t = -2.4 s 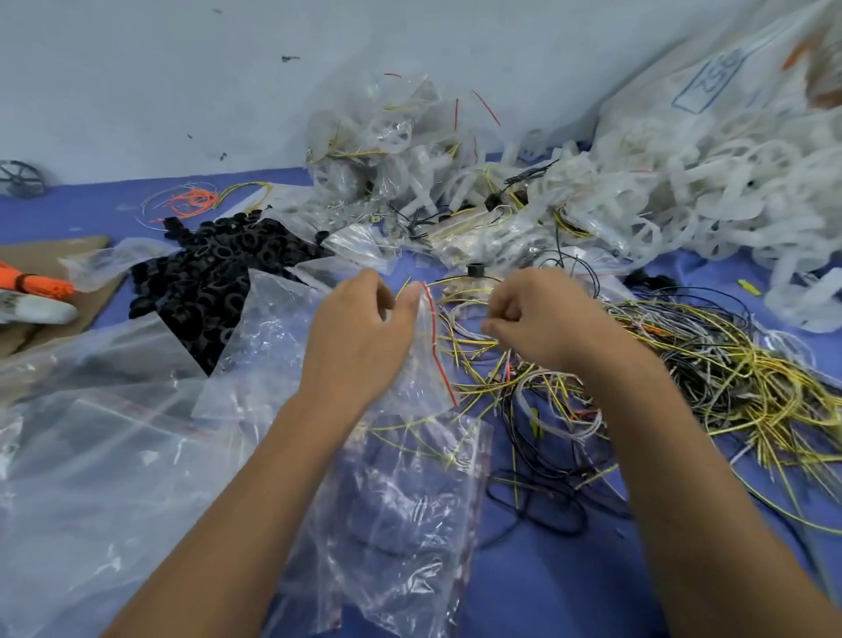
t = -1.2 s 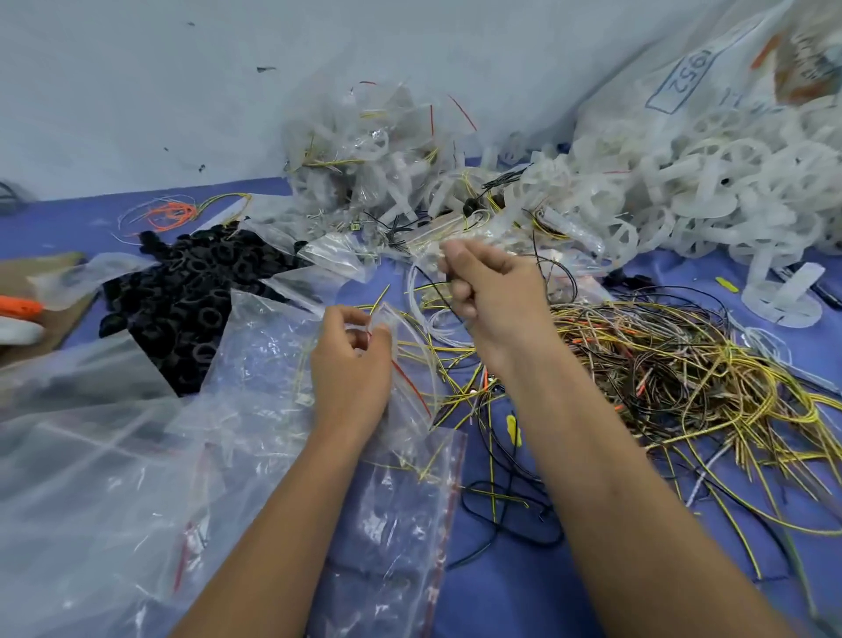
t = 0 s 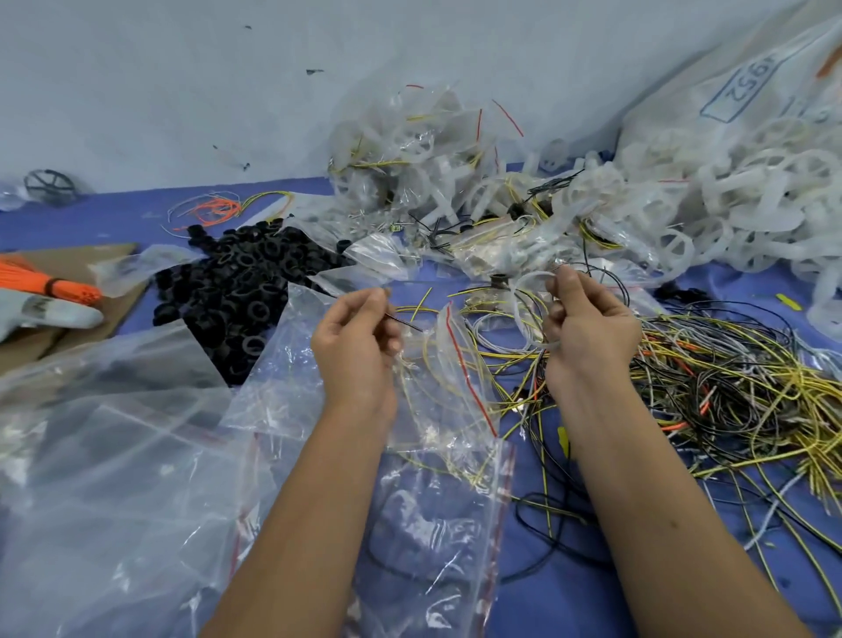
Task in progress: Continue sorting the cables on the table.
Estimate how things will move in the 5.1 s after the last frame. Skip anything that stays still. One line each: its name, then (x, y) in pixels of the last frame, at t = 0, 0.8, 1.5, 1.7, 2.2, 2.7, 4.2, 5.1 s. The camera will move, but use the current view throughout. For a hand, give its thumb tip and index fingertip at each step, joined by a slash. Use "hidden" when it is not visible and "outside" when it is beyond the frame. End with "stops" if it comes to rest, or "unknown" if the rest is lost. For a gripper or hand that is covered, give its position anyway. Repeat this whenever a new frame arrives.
clear zip bag with red seal line: (362, 375) (332, 375) (345, 370) (346, 364) (341, 367) (357, 374) (447, 384) (442, 389)
coiled white cable: (530, 305) (504, 341) (483, 369) (474, 360) (440, 371) hidden (433, 386) (427, 394)
left hand: (381, 300)/(384, 300) (488, 341)/(477, 325) (415, 327)/(416, 317) (421, 323)/(420, 314) (440, 324)/(440, 322) (455, 315)/(460, 313) (539, 349)/(540, 346) (578, 394)/(569, 379)
right hand: (556, 275)/(556, 276) (608, 259)/(597, 240) (471, 324)/(470, 326) (463, 335)/(457, 334) (461, 354)/(450, 351) (463, 357)/(446, 358) (570, 327)/(569, 343) (656, 351)/(646, 348)

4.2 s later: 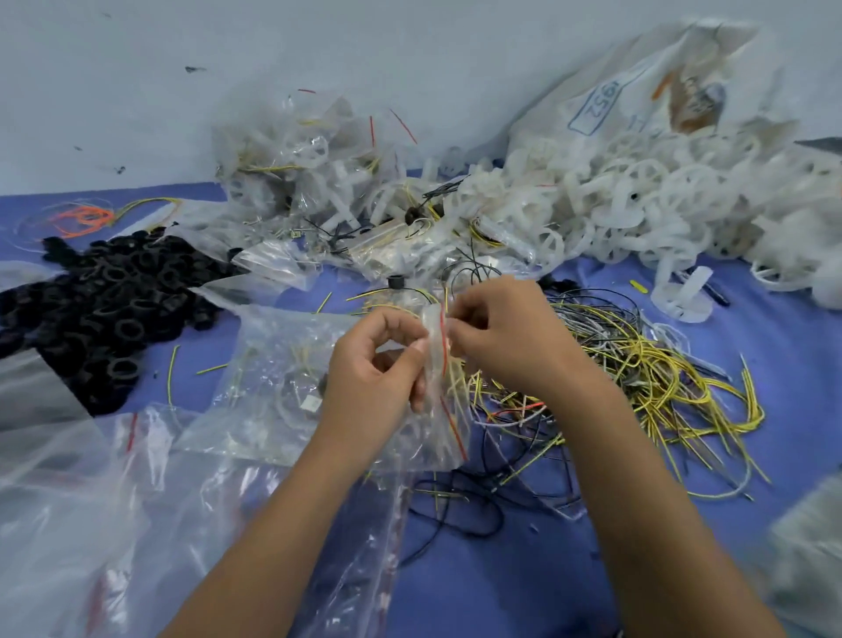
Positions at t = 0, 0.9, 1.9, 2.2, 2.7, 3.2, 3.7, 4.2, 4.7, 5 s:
clear zip bag with red seal line: (329, 388) (332, 393) (282, 411) (262, 406) (259, 409) (259, 409) (259, 409) (255, 402) (254, 393) (266, 389)
coiled white cable: (313, 391) (315, 400) (266, 415) (243, 413) (234, 414) (234, 414) (234, 414) (233, 411) (234, 407) (243, 415)
coiled thin black cable: hidden (483, 291) (462, 307) (452, 271) (411, 272) (402, 292) (376, 310) (376, 325) (325, 361) (289, 387)
left hand: (424, 344)/(424, 342) (467, 384)/(458, 371) (382, 374)/(394, 362) (358, 373)/(356, 347) (349, 310)/(345, 270) (343, 300)/(347, 294) (344, 310)/(343, 290) (331, 328)/(331, 335) (355, 313)/(344, 310) (379, 323)/(373, 322)
right hand: (453, 322)/(453, 337) (531, 338)/(522, 336) (477, 297)/(482, 297) (462, 258)/(458, 270) (411, 271)/(402, 277) (388, 279)/(372, 278) (379, 305)/(371, 308) (394, 310)/(394, 310) (353, 337)/(348, 342) (360, 368)/(336, 366)

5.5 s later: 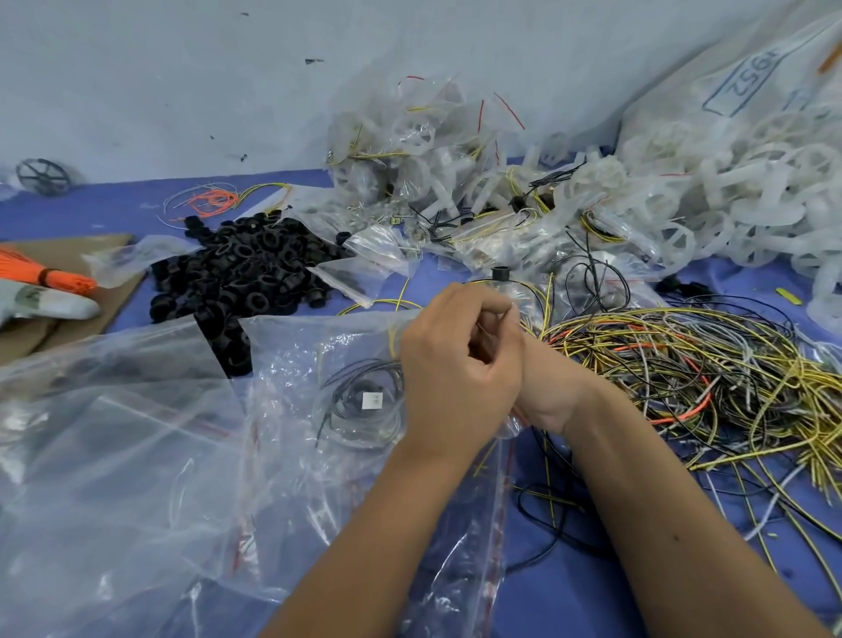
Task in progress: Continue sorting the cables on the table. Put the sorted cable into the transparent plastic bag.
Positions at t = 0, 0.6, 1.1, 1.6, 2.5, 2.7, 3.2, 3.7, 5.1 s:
clear zip bag with red seal line: (382, 388) (390, 387) (355, 356) (311, 346) (345, 366) (348, 382) (348, 382) (348, 382) (355, 386)
coiled thin black cable: (364, 392) (380, 386) (359, 370) (338, 355) (337, 376) stops
looped yellow cable bundle: hidden hidden (477, 357) (425, 349) (515, 243) (462, 264) (485, 272) (445, 252) (652, 267)
left hand: (502, 312)/(499, 316) (467, 311)/(470, 315) (349, 291)/(355, 287) (272, 298)/(269, 304) (380, 300)/(383, 310) (422, 299)/(408, 260) (457, 302)/(444, 325) (415, 262)/(437, 256) (487, 365)/(482, 353)
right hand: (448, 340)/(440, 335) (499, 287)/(479, 314) (520, 323)/(527, 313) (414, 409)/(438, 382) (586, 242)/(568, 258) (528, 263)/(519, 281) (526, 254)/(507, 276) (504, 269)/(481, 271) (695, 238)/(693, 238)

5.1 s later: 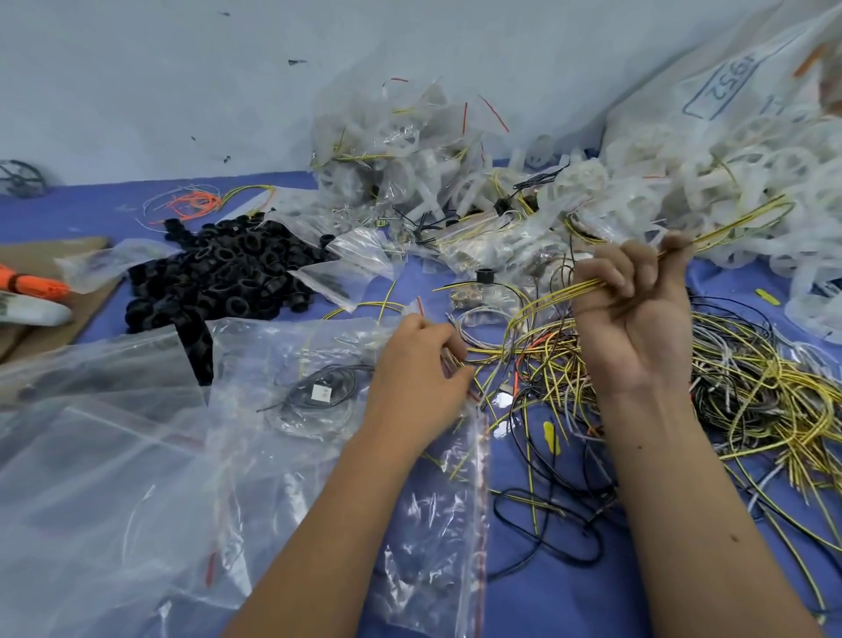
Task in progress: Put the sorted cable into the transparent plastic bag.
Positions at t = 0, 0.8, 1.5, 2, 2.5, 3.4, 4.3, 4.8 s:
clear zip bag with red seal line: (335, 392) (326, 381) (324, 374) (350, 366) (348, 373) (328, 366) (391, 356) (393, 369)
coiled thin black cable: (322, 391) (269, 401) (270, 401) (283, 404) (281, 400) hidden (331, 363) hidden
looped yellow cable bundle: (631, 270) (419, 258) (437, 319) (367, 335) (414, 354) (357, 357) (361, 343) (344, 356)
left hand: (470, 369)/(465, 357) (375, 311)/(376, 306) (440, 303)/(436, 312) (449, 296)/(452, 302) (400, 287)/(383, 347) (424, 282)/(386, 328) (488, 336)/(485, 339) (434, 288)/(437, 289)
right hand: (673, 241)/(670, 241) (448, 281)/(450, 314) (435, 327)/(453, 360) (443, 366)/(418, 372) (423, 320)/(441, 364) (447, 331)/(444, 356) (443, 329)/(434, 326) unknown

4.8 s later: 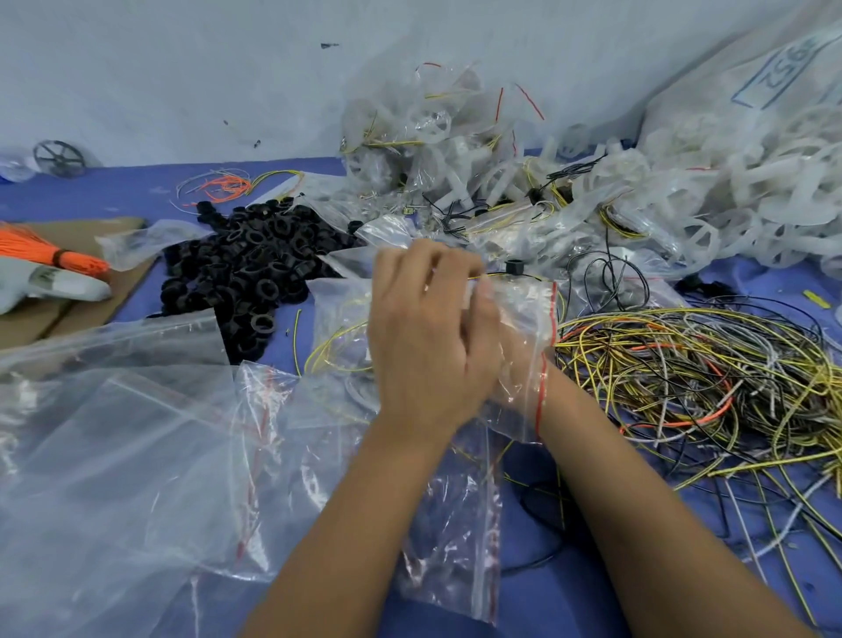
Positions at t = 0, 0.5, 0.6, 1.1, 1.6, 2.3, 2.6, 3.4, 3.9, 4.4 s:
clear zip bag with red seal line: (428, 355) (422, 358) (411, 358) (404, 342) (400, 353) (389, 358) (388, 355) (390, 362) (388, 359) (383, 342)
looped yellow cable bundle: (372, 341) (356, 351) (345, 354) (345, 346) (341, 354) (339, 352) (339, 351) (336, 356) (331, 357) (330, 350)
small clear packet of parts: hidden hidden hidden hidden hidden hidden (536, 238) (545, 268) (604, 228) (455, 298)
left hand: (471, 275)/(472, 277) (439, 296)/(431, 328) (433, 302)/(412, 311) (461, 281)/(455, 293) (468, 323)/(437, 308) (516, 345)/(499, 330) (485, 337)/(480, 313) (461, 335)/(460, 345) (455, 327)/(455, 339) (420, 283)/(423, 292)

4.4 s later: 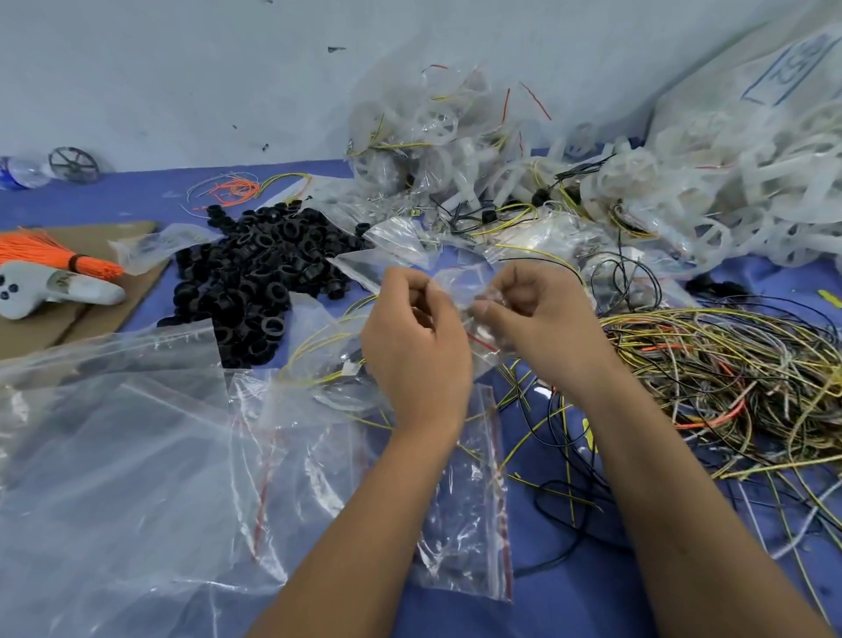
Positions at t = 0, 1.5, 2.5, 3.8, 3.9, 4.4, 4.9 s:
clear zip bag with red seal line: (392, 345) (445, 344) (423, 343) (408, 349) (407, 345) (399, 351) (400, 354)
looped yellow cable bundle: (339, 353) (372, 363) (353, 369) (349, 359) (349, 356) (345, 362) (344, 365)
small clear packet of parts: (463, 300) (383, 350) (364, 352) (345, 347) stops
white plastic spoked wheel piece: hidden hidden hidden (513, 177) (510, 178) (509, 182) (489, 293)
left hand: (428, 286)/(432, 294) (501, 326)/(438, 293) (449, 336)/(466, 340) (510, 311)/(491, 326) (498, 304)/(479, 339) (454, 310)/(464, 327) (439, 292)/(453, 285)
right hand: (473, 308)/(487, 309) (520, 289)/(482, 285) (515, 292)/(503, 301) (484, 211)/(487, 188) (486, 211)/(494, 191) (496, 177)/(501, 188) (505, 294)/(521, 284)

